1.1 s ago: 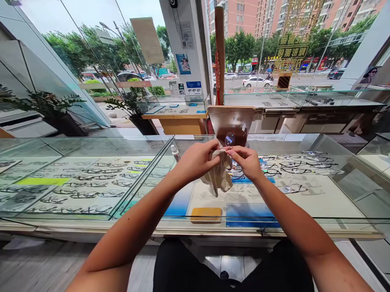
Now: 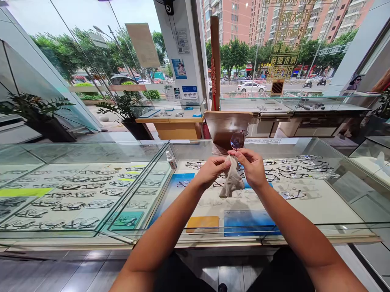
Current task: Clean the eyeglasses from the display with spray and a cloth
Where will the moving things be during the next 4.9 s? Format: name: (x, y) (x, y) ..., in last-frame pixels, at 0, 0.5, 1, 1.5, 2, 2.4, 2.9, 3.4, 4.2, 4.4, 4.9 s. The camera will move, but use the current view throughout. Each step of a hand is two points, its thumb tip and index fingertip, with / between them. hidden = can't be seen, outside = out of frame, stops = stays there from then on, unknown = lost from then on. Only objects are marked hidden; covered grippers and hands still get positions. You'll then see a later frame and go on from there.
dark red thin-framed eyeglasses: (236, 148) (236, 148) (233, 151) (231, 151) (233, 148) (225, 156) (226, 156) (226, 158) stops
beige cleaning cloth: (232, 176) (229, 172) (225, 173) (228, 169) (226, 169) (218, 168) (222, 164) (223, 172) (224, 168) (220, 173) (220, 169)
left hand: (233, 162)/(233, 168) (238, 165)/(238, 167) (234, 160)/(234, 160) (238, 166)/(238, 164) (225, 153)/(227, 165) (215, 147)/(223, 154) (226, 158)/(226, 157) (223, 156)/(224, 161) (225, 159)/(226, 157) (226, 157)/(223, 160) (228, 162)/(225, 158)
right hand: (235, 153)/(232, 155) (236, 151)/(234, 152) (230, 155)/(226, 156) (233, 153)/(231, 156) (233, 154)/(231, 156) (225, 163)/(226, 167) (227, 162)/(229, 166) (228, 165)/(233, 170) (228, 162)/(233, 168) (224, 167)/(230, 172) (227, 165)/(231, 171)

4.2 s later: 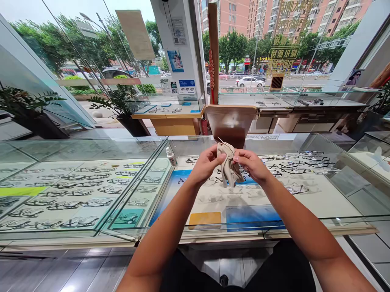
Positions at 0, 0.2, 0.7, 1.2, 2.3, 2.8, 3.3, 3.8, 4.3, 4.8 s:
dark red thin-framed eyeglasses: (230, 154) (226, 155) (228, 157) (229, 155) (239, 147) (235, 151) (234, 157) (230, 149) (228, 111) (216, 91)
beige cleaning cloth: (229, 165) (224, 169) (224, 166) (223, 166) (231, 198) (225, 196) stops
left hand: (228, 155)/(228, 153) (230, 153)/(226, 156) (232, 158)/(228, 154) (213, 143)/(217, 154) (241, 181)/(242, 183) (227, 156)/(217, 140) (233, 162)/(224, 144) (225, 154)/(211, 141) (217, 118)/(190, 102) (210, 103)/(180, 89)
right hand: (231, 159)/(236, 164) (227, 163)/(233, 169) (230, 161)/(234, 167) (232, 161)/(234, 167) (244, 148)/(244, 154) (240, 153)/(242, 157) (237, 158)/(240, 163) (250, 140)/(253, 146) (258, 132)/(267, 113) (248, 118)/(257, 86)

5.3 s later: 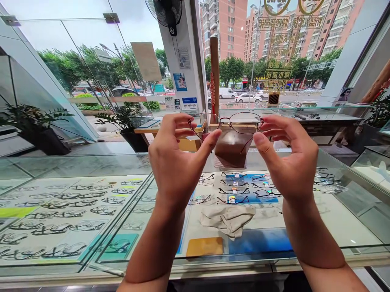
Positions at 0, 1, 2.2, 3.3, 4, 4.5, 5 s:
dark red thin-framed eyeglasses: (226, 122) (228, 124) (231, 118) (236, 123) (235, 123) stops
left hand: (222, 132)/(196, 121) (224, 135)/(203, 120) (224, 131)/(206, 117) (231, 136)/(207, 121) (230, 137)/(207, 122) (231, 138)/(205, 116) (229, 137)/(203, 119)
right hand: (257, 137)/(259, 122) (256, 132)/(258, 124) (262, 133)/(267, 117) (271, 117)/(262, 118) (269, 116)/(261, 121) (267, 117)/(260, 122) (263, 119)/(259, 123)

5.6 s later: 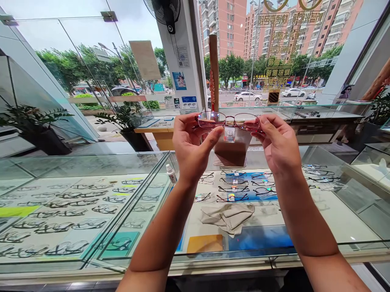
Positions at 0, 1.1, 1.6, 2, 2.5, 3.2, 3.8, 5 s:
dark red thin-framed eyeglasses: (229, 121) hidden (171, 183) (179, 183) (179, 188) (191, 198) stops
right hand: (259, 117)/(256, 122) (219, 155)/(215, 157) (201, 174)/(202, 176) (197, 177)/(200, 178) (199, 188)/(199, 189) (206, 179)/(207, 178) (207, 181)/(206, 182) (227, 175)/(222, 176)

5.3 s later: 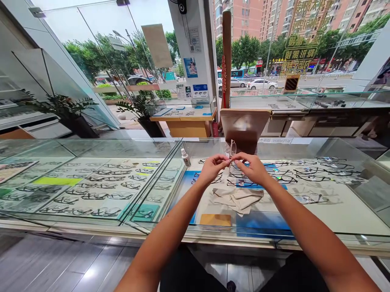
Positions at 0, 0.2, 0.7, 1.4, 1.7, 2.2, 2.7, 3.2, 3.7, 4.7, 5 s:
light metal eyeglasses with tag: (232, 153) (232, 154) (234, 154) (239, 154) (243, 150) (244, 150) (249, 147) (250, 147) (249, 146) (230, 160) (232, 158)
small white spray bottle: (185, 157) (185, 157) (185, 157) (185, 157) (185, 157) (185, 157) (185, 157) (185, 155) (198, 150) (214, 160) (218, 161)
left hand: (232, 161)/(228, 161) (232, 161)/(227, 160) (230, 159)/(225, 159) (215, 151)/(212, 146) (233, 165)/(236, 159) (234, 164)/(233, 159) (228, 159)/(225, 151) (193, 155)/(183, 148) (208, 148)/(205, 149) (219, 154)/(220, 159) (222, 156)/(222, 159)
right hand: (235, 162)/(231, 162) (234, 158)/(236, 157) (235, 158)/(236, 159) (241, 157)/(243, 158) (243, 154)/(244, 155) (244, 154)/(244, 155) (250, 152)/(250, 152) (251, 152)/(252, 152) (249, 151)/(251, 151) (226, 167)/(229, 168) (231, 163)/(232, 164)

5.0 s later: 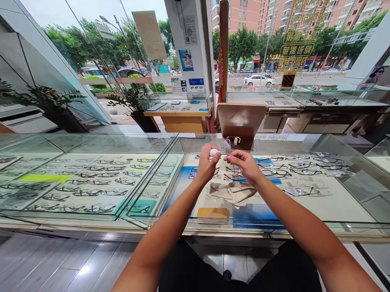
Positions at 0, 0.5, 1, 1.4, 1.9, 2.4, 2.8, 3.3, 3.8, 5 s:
light metal eyeglasses with tag: (228, 152) (234, 148) (239, 146) (238, 146) (241, 144) (245, 141) (243, 143) (243, 144) (247, 111) (245, 106)
beige cleaning cloth: (233, 192) (233, 192) (233, 192) (233, 192) (233, 192) (247, 192) (243, 190) (237, 191) (221, 148) (235, 144)
small white spray bottle: (214, 155) (215, 156) (182, 145) (182, 150) (186, 151) (186, 151) (186, 151) (186, 151) hidden hidden
left hand: (218, 151)/(218, 154) (220, 153)/(219, 155) (187, 147)/(185, 143) (187, 153)/(185, 150) (188, 148)/(173, 143) (253, 202)/(250, 192) (246, 182)/(244, 183) (242, 183)/(231, 183) (235, 108)/(220, 127) (237, 115)/(230, 132)
right hand: (227, 157)/(228, 158) (233, 150)/(233, 152) (239, 147)/(239, 149) (239, 148)/(238, 149) (242, 146)/(241, 148) (246, 142)/(245, 145) (244, 144)/(243, 147) (245, 145)/(245, 148) (248, 107)/(246, 114) (241, 107)/(242, 112)

